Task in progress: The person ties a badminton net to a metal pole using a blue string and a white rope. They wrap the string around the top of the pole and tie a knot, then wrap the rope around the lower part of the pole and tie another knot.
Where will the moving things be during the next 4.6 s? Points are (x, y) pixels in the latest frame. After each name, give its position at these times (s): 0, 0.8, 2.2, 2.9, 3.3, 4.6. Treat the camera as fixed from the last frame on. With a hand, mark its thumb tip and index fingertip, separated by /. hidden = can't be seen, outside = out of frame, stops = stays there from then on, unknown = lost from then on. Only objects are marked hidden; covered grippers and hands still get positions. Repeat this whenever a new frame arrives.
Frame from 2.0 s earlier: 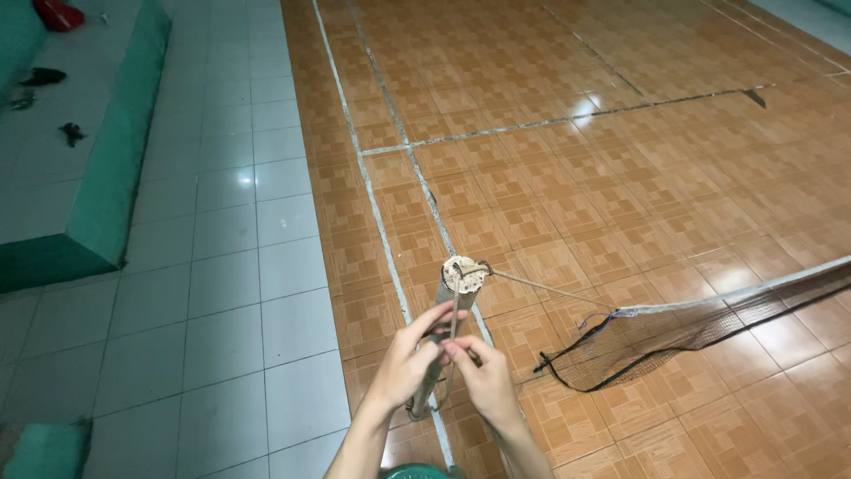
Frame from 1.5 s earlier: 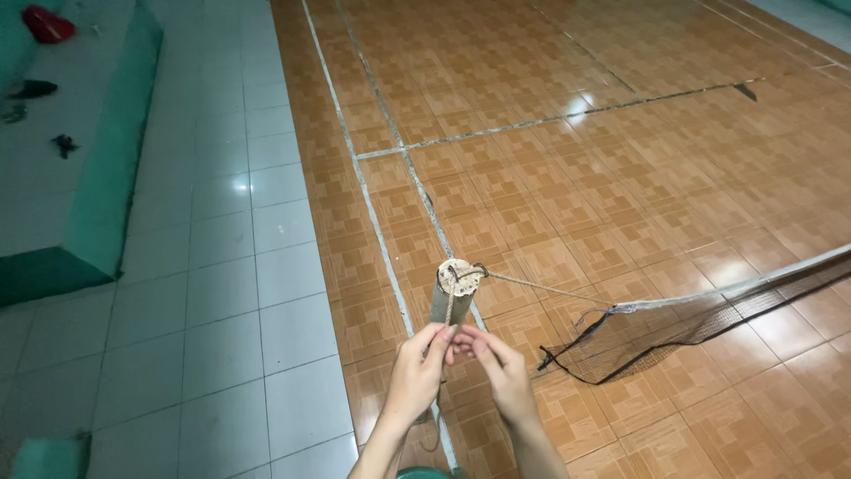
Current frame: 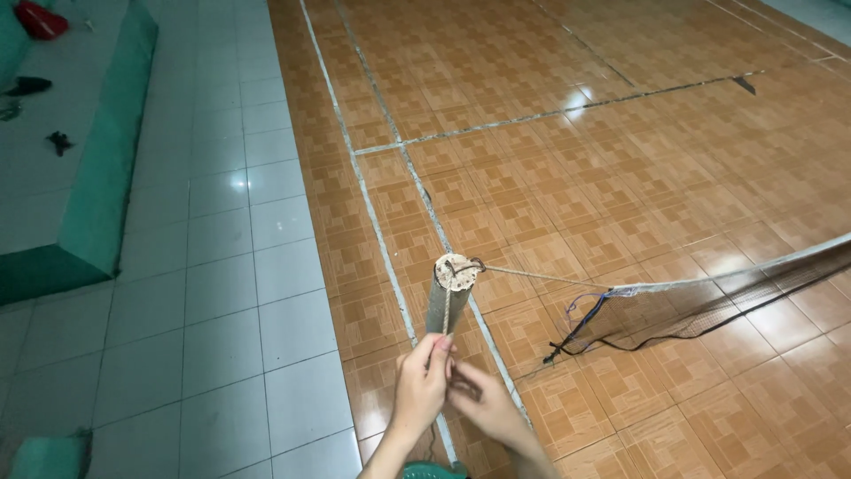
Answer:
off-white rope: (445, 319) (456, 306) (451, 325) (451, 320) (449, 296) (452, 318)
black badminton net with white top band: (711, 301) (709, 306) (700, 303) (699, 299) (714, 286) (701, 285)
left hand: (448, 341)/(460, 351) (444, 364)/(450, 325) (451, 343)/(464, 347) (435, 338)/(443, 322) (447, 306)/(463, 308) (412, 339)/(420, 318)
right hand: (448, 395)/(439, 370) (452, 330)/(441, 319) (458, 322)/(443, 315) (448, 347)/(437, 343) (445, 371)/(434, 365) (448, 335)/(437, 332)

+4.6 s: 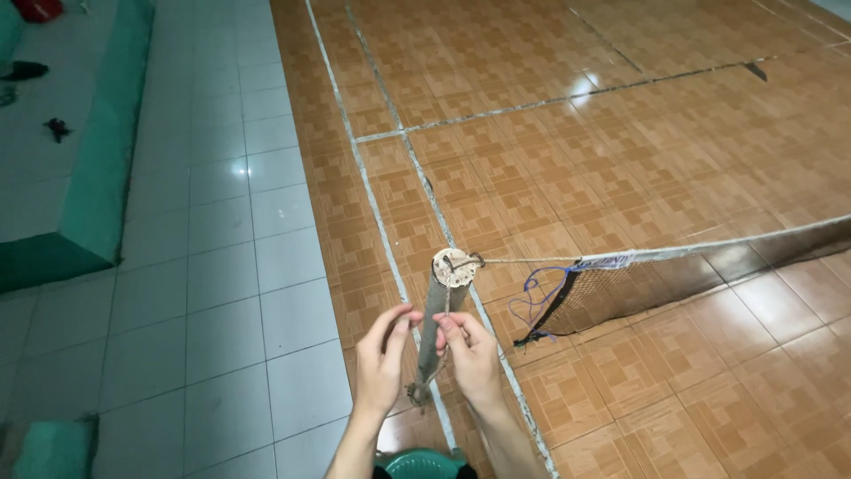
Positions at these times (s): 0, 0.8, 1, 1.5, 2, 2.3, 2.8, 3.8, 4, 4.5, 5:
off-white rope: (447, 306) (445, 295) (441, 299) (444, 287) (447, 278) (455, 272) (442, 292) (446, 295) (458, 272) (448, 278) (445, 285)
black badminton net with white top band: (694, 271) (695, 265) (691, 263) (688, 262) (688, 260) (690, 266) (678, 245) (687, 268) (683, 267) (668, 248) (662, 261)
left hand: (406, 326)/(415, 305) (443, 305)/(454, 326) (435, 313)/(446, 334) (435, 341)/(447, 357) (440, 292)/(452, 296) (458, 283)/(458, 300) (441, 318)/(445, 333) (452, 277)/(462, 304) (454, 279)/(461, 305) (453, 297)/(460, 306) (439, 298)/(448, 301)
right hand: (443, 322)/(431, 319) (436, 359)/(425, 359) (436, 358)/(427, 349) (436, 307)/(440, 299) (443, 319)/(437, 319) (453, 330)/(444, 321) (440, 353)/(433, 347) (444, 311)/(431, 331) (451, 316)/(436, 326) (456, 325)/(449, 308) (451, 326)/(445, 317)

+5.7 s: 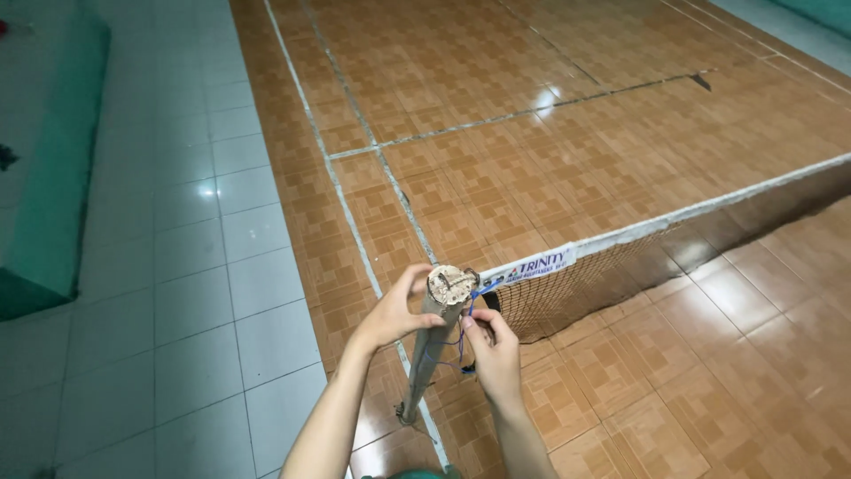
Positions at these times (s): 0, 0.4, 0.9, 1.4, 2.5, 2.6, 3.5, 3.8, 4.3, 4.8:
blue string: (469, 313) (457, 312) (453, 314) (471, 329) (463, 340) (459, 346) (445, 340) (453, 347) stops
left hand: (446, 328)/(437, 269) (452, 322)/(461, 274) (458, 319)/(448, 278) (445, 322)/(430, 295) (453, 356)/(461, 347) (456, 359)/(462, 347) (440, 336)/(446, 346) (441, 333)/(445, 343) (448, 338)/(451, 350) (444, 348)/(451, 354)
right hand: (467, 323)/(465, 315) (463, 331)/(461, 325) (455, 333)/(456, 324) (459, 336)/(461, 330) (450, 339)/(446, 338) (454, 344)/(447, 341) (453, 368)/(447, 360) (451, 348)/(445, 336) (471, 329)/(469, 313) (482, 333)/(471, 333)

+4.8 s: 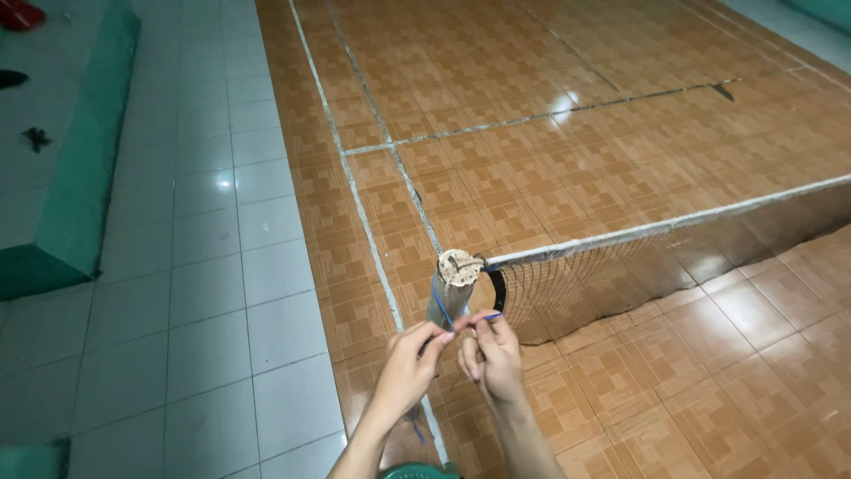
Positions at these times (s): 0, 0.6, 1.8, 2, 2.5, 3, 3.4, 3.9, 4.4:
blue string: (449, 319) (446, 300) (441, 309) (444, 308) (440, 309) (442, 300) (444, 299) (452, 302) (452, 303)
left hand: (444, 330)/(451, 337) (417, 300)/(415, 304) (452, 339)/(460, 326) (437, 326)/(440, 333) (429, 317)/(432, 316) (417, 321)/(420, 329) (427, 314)/(442, 302) (442, 305)/(440, 293) (449, 311)/(427, 284)
right hand: (481, 318)/(471, 317) (498, 291)/(491, 289) (448, 324)/(441, 321) (455, 322)/(452, 318) (457, 335)/(450, 328) (451, 329)/(444, 332) (451, 312)/(444, 311) (461, 308)/(454, 300) (456, 310)/(450, 304)

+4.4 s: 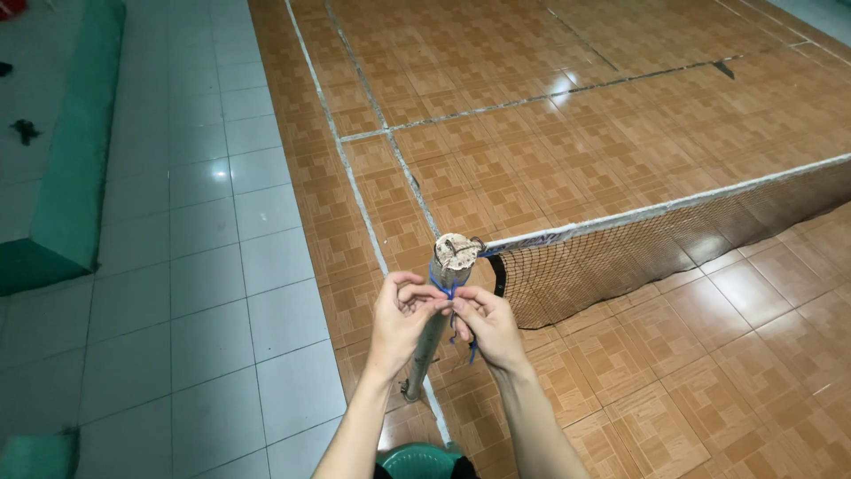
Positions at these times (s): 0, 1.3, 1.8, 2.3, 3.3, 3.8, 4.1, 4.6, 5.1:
off-white rope: (448, 267) (448, 267) (448, 267) (448, 267) (434, 290) (445, 302) (456, 314) (437, 320) (410, 342)
left hand: (446, 301)/(424, 274) (439, 309)/(444, 305) (422, 295)/(430, 298) (427, 273)/(431, 275) (427, 321)/(436, 304) (445, 313)/(446, 308) (449, 319)/(451, 317) (437, 325)/(440, 321) (430, 316)/(427, 318)
right hand: (454, 299)/(448, 293) (443, 316)/(439, 308) (447, 310)/(451, 300) (456, 308)/(444, 303) (439, 316)/(437, 311) (444, 325)/(439, 321) (448, 331)/(440, 328) (437, 335)/(429, 337) (426, 327)/(421, 323)

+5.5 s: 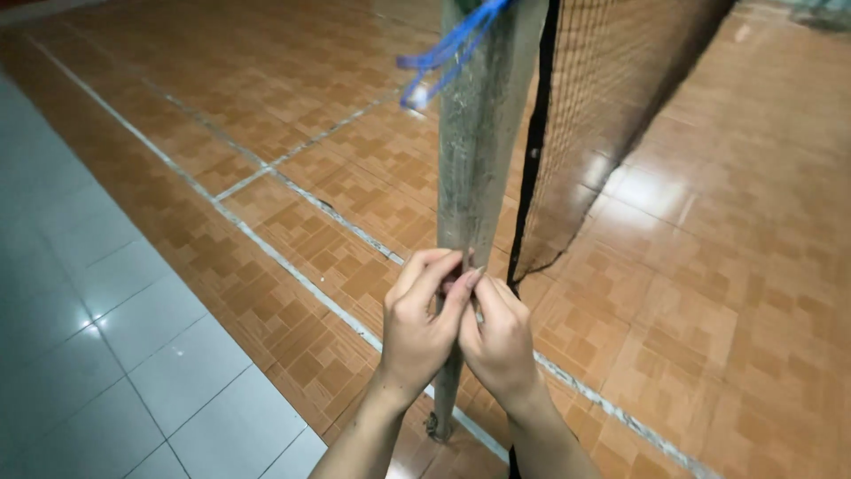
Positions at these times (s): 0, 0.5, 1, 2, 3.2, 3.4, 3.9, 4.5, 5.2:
off-white rope: (471, 259) (448, 293) (428, 312) (421, 371) (419, 386) (411, 366) (434, 361) (428, 366) (417, 370)
left hand: (478, 273)/(473, 254) (453, 310)/(454, 291) (429, 338)/(429, 323) (425, 402)/(422, 394) (415, 442)/(413, 434) (401, 438)/(403, 430) (405, 434)/(409, 428) stops
right hand: (458, 285)/(450, 282) (444, 327)/(437, 311) (426, 357)/(424, 334) (423, 412)/(421, 405) (419, 452)/(418, 441) (413, 449)/(411, 437) (412, 454)/(413, 436) (421, 455)/(416, 448) (428, 460)/(422, 455)

